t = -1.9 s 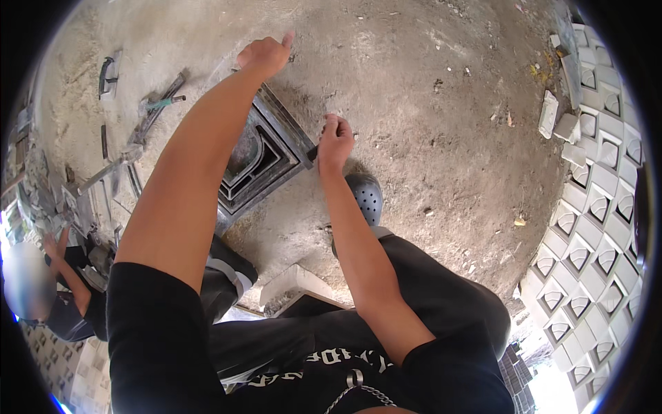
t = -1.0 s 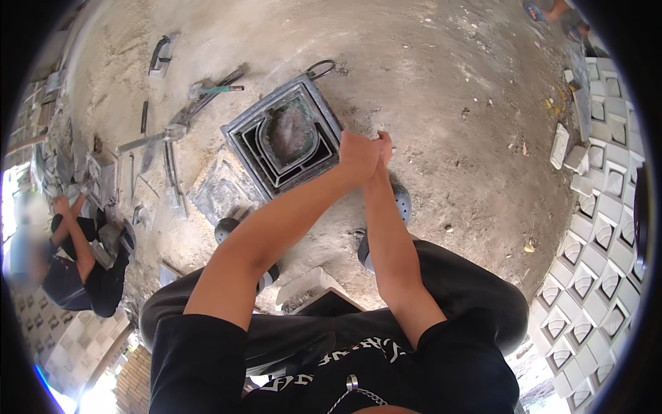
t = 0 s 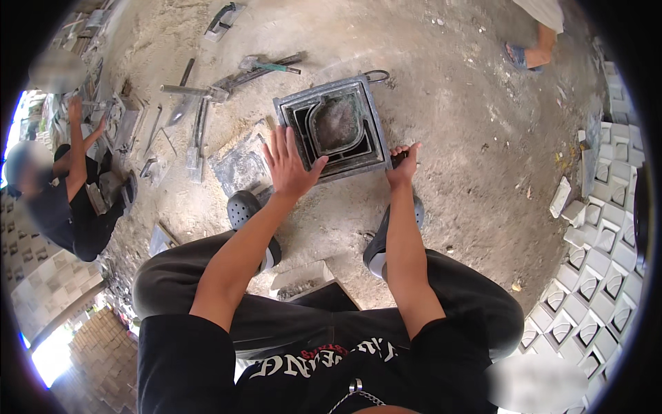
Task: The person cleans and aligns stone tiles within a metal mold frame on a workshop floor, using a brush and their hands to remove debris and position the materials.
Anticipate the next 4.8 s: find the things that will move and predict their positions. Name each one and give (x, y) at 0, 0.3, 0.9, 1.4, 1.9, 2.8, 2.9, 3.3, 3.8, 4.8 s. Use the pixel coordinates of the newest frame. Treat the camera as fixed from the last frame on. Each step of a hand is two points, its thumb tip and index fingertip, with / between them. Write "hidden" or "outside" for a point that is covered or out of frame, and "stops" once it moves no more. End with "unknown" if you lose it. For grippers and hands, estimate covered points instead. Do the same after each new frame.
metal mallet with grey pipe handle: (197, 92) (197, 92) (204, 88) (211, 82) (207, 84) (381, 109) (379, 104) (352, 96) (355, 89) (316, 121)
left hand: (329, 160)/(294, 128) (316, 152)/(278, 125) (192, 73)/(188, 82) (217, 113)/(207, 113) (194, 78)/(196, 91) (340, 40)/(324, 32) (308, 50)/(297, 41) (296, 136)/(299, 110) (305, 162)/(299, 100) (301, 158)/(286, 98)
right hand: (422, 144)/(404, 150) (427, 141)/(412, 150) (439, 144)/(432, 149) (281, 63)/(291, 55) (248, 72)/(258, 62) (367, 61)/(370, 90) (363, 56)/(367, 86) (341, 65)/(343, 84) (341, 65)/(343, 80) (306, 101)/(311, 122)

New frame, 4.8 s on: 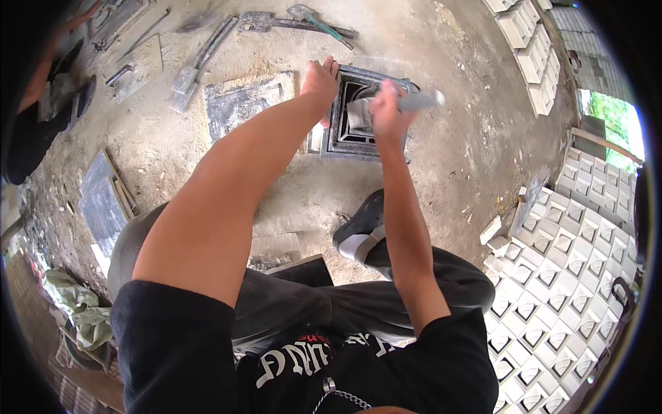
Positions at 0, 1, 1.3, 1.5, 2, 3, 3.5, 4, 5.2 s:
metal mallet with grey pipe handle: (391, 107) (423, 108) (410, 103) (418, 96) (311, 9) (278, 24) stops
left hand: (322, 127)/(335, 65) (322, 119)/(340, 66) (323, 117)/(339, 63) (332, 128)/(336, 69) (351, 165)/(346, 105) (343, 161)/(337, 97) (341, 156)/(336, 94) (340, 141)/(341, 133) (348, 141)/(348, 139)
right hand: (390, 85)/(386, 105) (427, 84)/(422, 101) (414, 81)/(409, 93) (422, 69)/(416, 85) outside/(305, 6) (416, 110)/(414, 108) (388, 165)/(388, 159) (387, 148)/(386, 145) (383, 150)/(378, 142)

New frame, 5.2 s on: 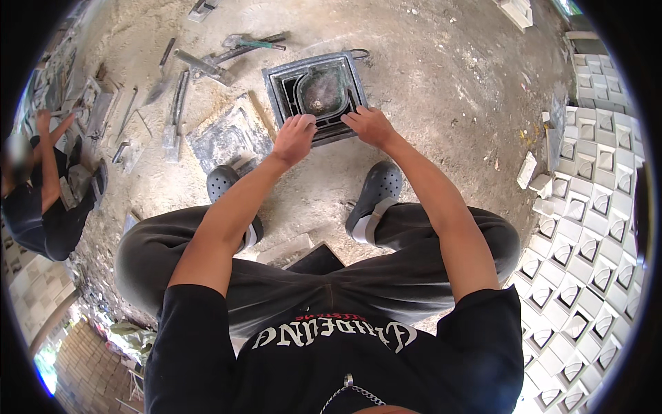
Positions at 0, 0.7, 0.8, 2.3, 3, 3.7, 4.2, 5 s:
left hand: (313, 132)/(313, 130) (304, 127)/(291, 137) (306, 129)/(293, 140) (311, 127)/(314, 129) (309, 127)/(309, 131) (311, 126)/(314, 133) (312, 126)/(315, 133) (286, 84)/(281, 68)
right hand: (355, 125)/(346, 121) (353, 112)/(358, 112) (353, 112)/(358, 113) (354, 109)/(364, 102) (350, 109)/(357, 112) (352, 109)/(359, 112) (353, 110)/(360, 113) (325, 128)/(343, 131)

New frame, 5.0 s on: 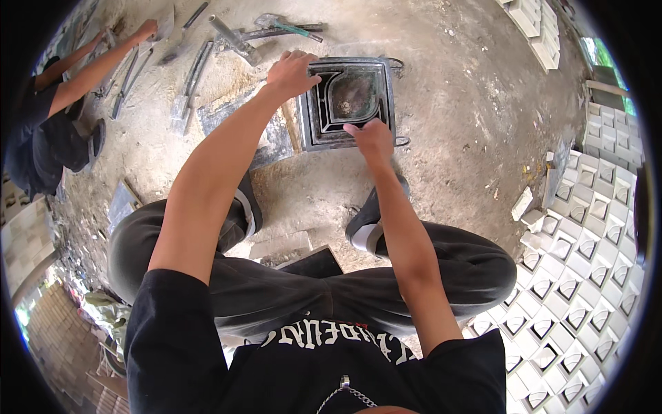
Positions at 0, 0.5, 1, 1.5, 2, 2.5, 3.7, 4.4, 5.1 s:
left hand: (318, 76)/(315, 58) (317, 75)/(317, 61) (319, 70)/(325, 61) (320, 75)/(321, 64) (323, 72)/(322, 72) (326, 72)/(326, 71) (333, 132)/(328, 128) (341, 135)/(338, 137) (340, 133)/(336, 134)
right hand: (347, 129)/(364, 136) (357, 128)/(377, 138) (323, 114)/(328, 116) (321, 116)/(323, 112) (323, 120)/(325, 120) (319, 114)/(322, 116) (379, 118)/(384, 118) (381, 119)/(381, 120) (374, 116)/(379, 117)

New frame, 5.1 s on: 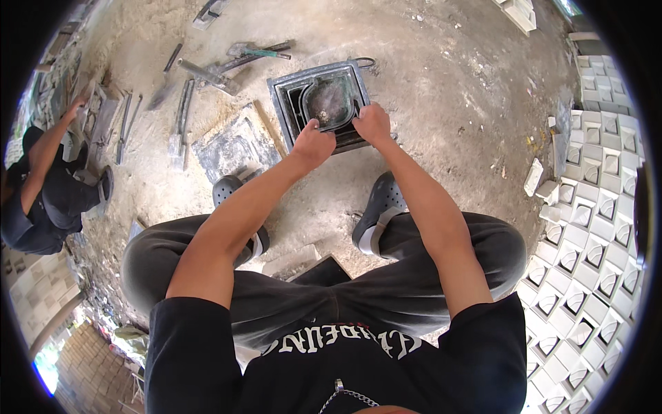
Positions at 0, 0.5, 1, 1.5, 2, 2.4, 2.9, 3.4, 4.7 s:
left hand: (326, 142)/(323, 144) (331, 140)/(323, 142) (303, 143)/(303, 142) (322, 157)/(284, 137) (338, 159)/(320, 127) (338, 160)/(313, 128) (311, 146)/(309, 146) (314, 146)/(312, 139) (313, 146)/(310, 146)
right hand: (357, 119)/(363, 119) (356, 119)/(362, 120) (358, 121)/(364, 120) (351, 139)/(350, 137) (353, 135)/(352, 135) (353, 138)/(353, 135) (355, 136)/(352, 135) (355, 136)/(349, 134) (356, 122)/(359, 120)

